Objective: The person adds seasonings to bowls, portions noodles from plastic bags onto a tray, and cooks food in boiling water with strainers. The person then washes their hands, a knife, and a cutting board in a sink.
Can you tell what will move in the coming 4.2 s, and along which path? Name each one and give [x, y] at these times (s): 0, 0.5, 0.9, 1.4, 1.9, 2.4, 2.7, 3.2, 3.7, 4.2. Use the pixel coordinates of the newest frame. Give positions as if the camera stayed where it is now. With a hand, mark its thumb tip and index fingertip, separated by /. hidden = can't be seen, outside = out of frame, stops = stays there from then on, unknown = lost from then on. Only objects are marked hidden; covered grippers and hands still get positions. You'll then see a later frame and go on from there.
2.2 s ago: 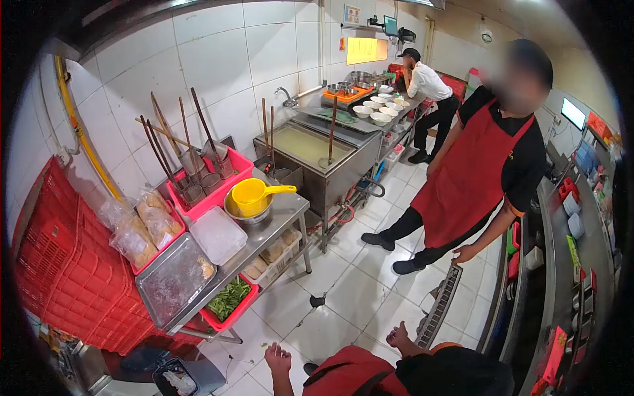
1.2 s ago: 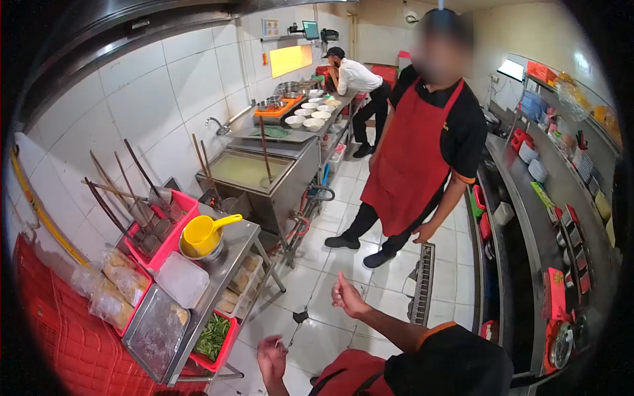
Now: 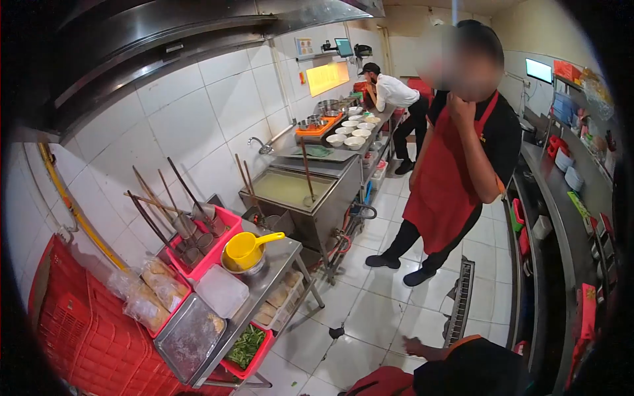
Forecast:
left hand: [311, 391]/[310, 392] [309, 383]/[312, 382] [307, 391]/[307, 390] outside outside/[315, 394] outside outside outside outside unknown
right hand: [398, 351]/[394, 339] [369, 328]/[367, 341] [390, 258]/[365, 267] [367, 316]/[358, 328] [373, 318]/[363, 330] [346, 298]/[330, 312] [318, 357]/[314, 371] outside outside unknown

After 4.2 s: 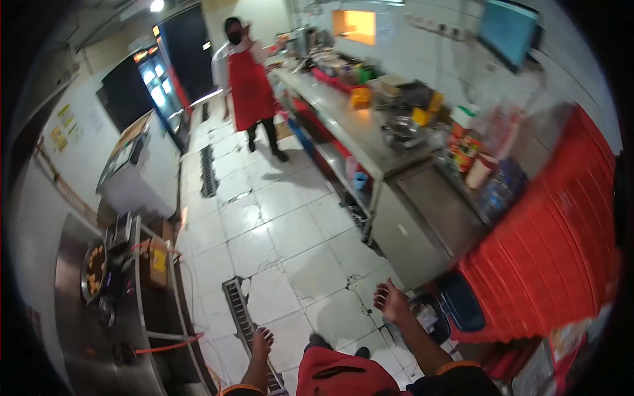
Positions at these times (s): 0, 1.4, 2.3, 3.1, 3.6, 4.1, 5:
left hand: [260, 328]/[265, 328] [185, 164]/[187, 166] [232, 57]/[234, 58] [278, 34]/[279, 33] [279, 32]/[279, 34] [276, 36]/[277, 37] [275, 48]/[275, 50]
right hand: [390, 279]/[380, 287] [207, 114]/[204, 119] [246, 71]/[244, 73] [272, 51]/[273, 51] [283, 49]/[281, 49] [286, 52]/[285, 53] [280, 52]/[281, 54]

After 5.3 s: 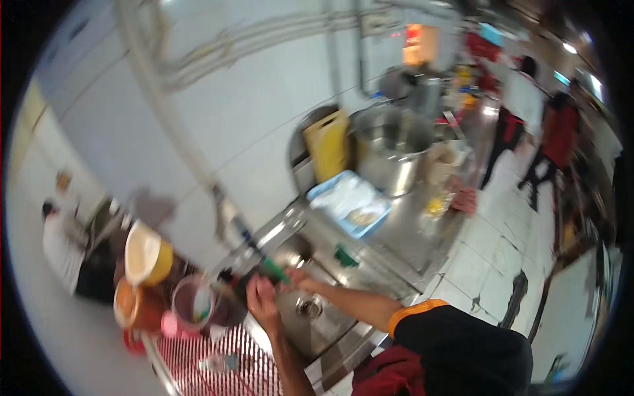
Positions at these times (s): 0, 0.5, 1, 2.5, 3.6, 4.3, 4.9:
reddish-brown cloth: [464, 198] [464, 198] [464, 198] [467, 198] [526, 246] [504, 244] [444, 243]
black tap handle: [245, 236] [250, 240] [254, 227] stops
left hand: [259, 285]/[263, 280] [262, 239]/[253, 239] [231, 301]/[235, 293] [467, 200]/[467, 191] [503, 256]/[497, 250] [481, 276]/[478, 281] [464, 236]/[448, 221]
right hand: [284, 278]/[282, 274] [291, 288]/[291, 292] [321, 327]/[319, 328] [530, 269]/[530, 279] [542, 236]/[539, 235] [509, 213]/[509, 216] [484, 233]/[479, 223]

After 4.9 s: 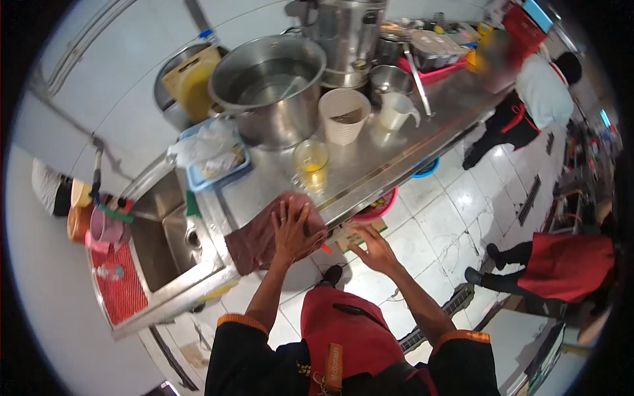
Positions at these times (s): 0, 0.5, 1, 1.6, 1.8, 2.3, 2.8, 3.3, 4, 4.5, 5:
white cutting board: [553, 350] [553, 350] [553, 350] [553, 350] [553, 350] [546, 349] [555, 349] [567, 340] [460, 348] [236, 328] [181, 234]
green-handled knife: [543, 370] [543, 370] [543, 370] [543, 370] [547, 365] [545, 368] [547, 373] [566, 343] [459, 326] [242, 315] [184, 233]
left hand: [323, 235]/[305, 205] [369, 238]/[360, 231] [486, 304]/[482, 300] [552, 345]/[553, 345] [563, 340]/[563, 340] [561, 333]/[561, 330] [568, 337]/[567, 335] [576, 321]/[574, 322] [428, 370]/[429, 369] [198, 389]/[204, 374] [119, 322]/[122, 320]
right hand: [351, 247]/[353, 227] [425, 314]/[423, 313] [505, 360]/[503, 359] [537, 380]/[539, 379] [537, 381]/[541, 380] [537, 381]/[540, 380] [539, 385]/[541, 384] [560, 361]/[565, 358] [497, 335]/[489, 321] [274, 321]/[266, 312] [183, 242]/[187, 241]

